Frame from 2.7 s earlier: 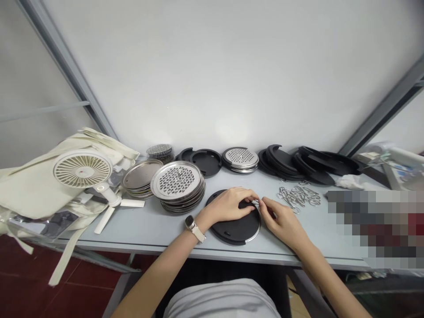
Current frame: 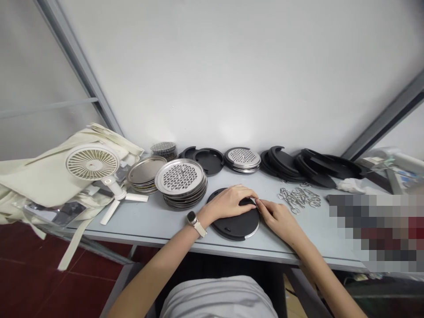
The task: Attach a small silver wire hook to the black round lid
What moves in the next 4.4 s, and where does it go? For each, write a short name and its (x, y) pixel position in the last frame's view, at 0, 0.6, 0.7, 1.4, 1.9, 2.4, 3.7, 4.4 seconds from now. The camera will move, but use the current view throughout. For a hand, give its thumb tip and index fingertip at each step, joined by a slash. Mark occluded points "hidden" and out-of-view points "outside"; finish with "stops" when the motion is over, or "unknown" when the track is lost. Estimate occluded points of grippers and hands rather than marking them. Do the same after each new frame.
right hand: (256, 202)/(257, 215) (258, 202)/(262, 214) (257, 202)/(262, 214) (258, 204)/(263, 215) (258, 204)/(261, 214) (258, 203)/(263, 214) (261, 205)/(267, 214) (257, 206)/(263, 216)

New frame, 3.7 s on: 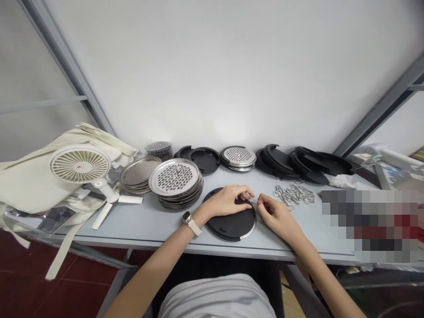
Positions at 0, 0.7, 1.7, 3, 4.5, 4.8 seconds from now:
right hand: (257, 203)/(263, 212) (253, 204)/(259, 214) (254, 203)/(252, 210) (253, 202)/(258, 213) (254, 201)/(259, 212) (252, 202)/(252, 209)

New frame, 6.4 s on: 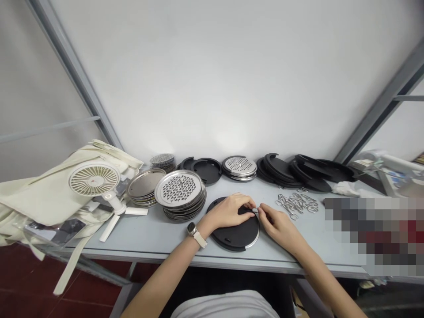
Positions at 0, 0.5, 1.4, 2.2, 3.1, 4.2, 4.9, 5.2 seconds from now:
right hand: (258, 211)/(264, 221) (256, 211)/(254, 218) (259, 212)/(267, 221) (257, 212)/(263, 222) (259, 211)/(263, 221) (258, 210)/(261, 219) (257, 211)/(254, 218) (256, 212)/(255, 218)

